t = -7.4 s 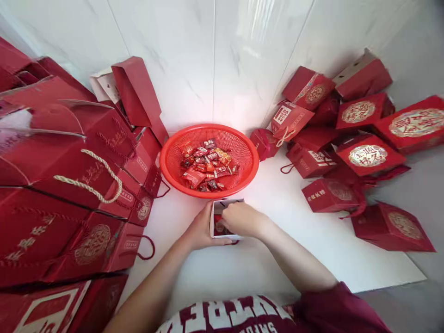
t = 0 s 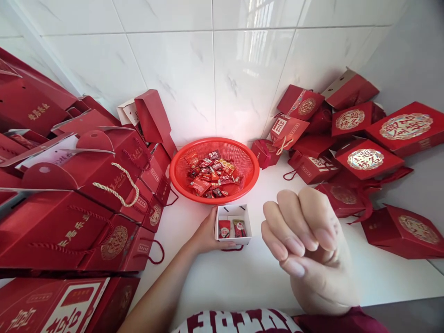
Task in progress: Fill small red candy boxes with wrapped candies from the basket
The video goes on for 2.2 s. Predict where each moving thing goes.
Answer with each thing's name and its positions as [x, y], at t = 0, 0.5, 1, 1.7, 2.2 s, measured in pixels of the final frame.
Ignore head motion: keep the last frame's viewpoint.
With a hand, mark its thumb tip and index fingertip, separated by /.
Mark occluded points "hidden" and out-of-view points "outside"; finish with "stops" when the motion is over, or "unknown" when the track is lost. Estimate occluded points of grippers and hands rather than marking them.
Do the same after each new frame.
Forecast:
right hand: [285, 263]/[330, 249] [260, 266]/[308, 259] [272, 284]/[324, 275] [266, 269]/[301, 319] [254, 268]/[283, 292]

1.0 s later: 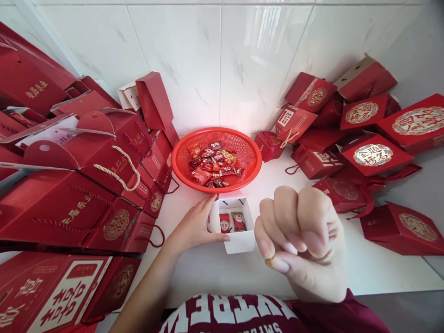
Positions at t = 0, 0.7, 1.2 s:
small red candy box with white flaps and cord handle: [233, 223] [231, 214] [231, 214]
left hand: [231, 234]/[224, 194] [268, 280]/[263, 242] [243, 235]/[252, 240]
right hand: [271, 265]/[326, 258] [265, 252]/[299, 298] [254, 249]/[282, 272]

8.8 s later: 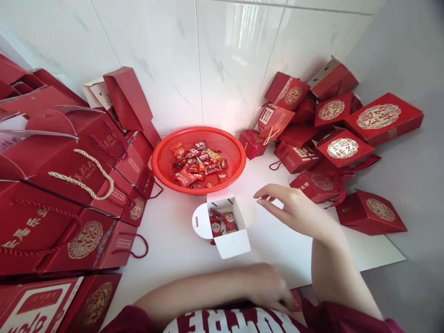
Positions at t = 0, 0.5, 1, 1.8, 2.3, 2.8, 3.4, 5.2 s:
small red candy box with white flaps and cord handle: [223, 222] [223, 225] [228, 223] [226, 238] [216, 235] [214, 236] [227, 248] hidden
right hand: [261, 201]/[255, 202] [249, 243]/[254, 205] [247, 238]/[244, 212] [238, 226]/[235, 212] [227, 259]/[223, 225] [220, 262]/[218, 235] [226, 276]/[216, 239] [229, 247]/[222, 244]

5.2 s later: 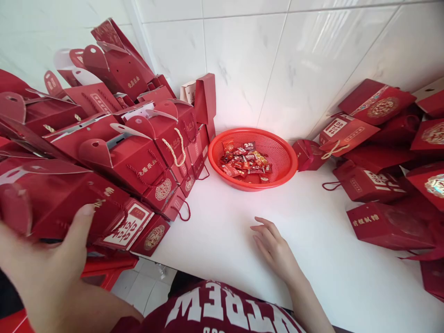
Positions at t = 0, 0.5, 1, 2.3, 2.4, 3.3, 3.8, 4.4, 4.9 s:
small tapered red candy box: [307, 155] [307, 155] [307, 155] [307, 155] [307, 155] [304, 155] [314, 180] [233, 208] [235, 207]
crimson ribbon: [306, 154] [306, 154] [306, 154] [306, 154] [306, 154] [314, 179] [321, 196] [243, 212] [237, 204]
right hand: [259, 237]/[252, 231] [258, 237]/[251, 231] [256, 238]/[248, 233] [379, 137]/[373, 141] [355, 144]/[351, 147] [296, 149]/[315, 141] [314, 172]/[332, 164] [284, 215]/[279, 194] [234, 211]/[244, 208]

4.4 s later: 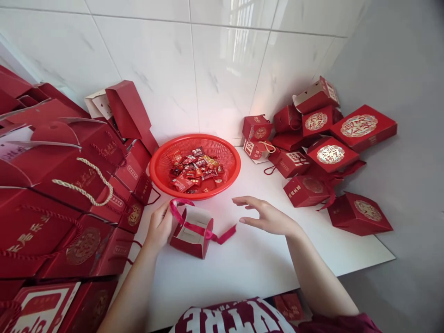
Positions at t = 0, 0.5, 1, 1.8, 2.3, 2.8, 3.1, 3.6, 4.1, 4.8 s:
small tapered red candy box: [192, 231] [192, 232] [196, 236] [198, 233] [198, 232] [200, 225] [201, 226] [200, 228] [204, 234] [212, 234]
crimson ribbon: [203, 232] [192, 229] [284, 193] [329, 200] [370, 176] [351, 185] [318, 209] stops
left hand: [177, 201]/[184, 199] [185, 228]/[193, 196] [195, 221]/[200, 204] [197, 219]/[201, 204] [195, 216]/[198, 202] [193, 212]/[195, 198] [191, 213]/[197, 200] [184, 220]/[193, 204] [189, 234]/[199, 212] [197, 240]/[205, 215]
right hand: [240, 220]/[231, 201] [191, 240]/[202, 229] [349, 165]/[319, 177] [324, 177]/[334, 182] [399, 159]/[396, 163] [362, 186]/[363, 176] [307, 184]/[302, 175] [219, 227]/[214, 229] [225, 232]/[219, 236] [225, 227]/[212, 208]

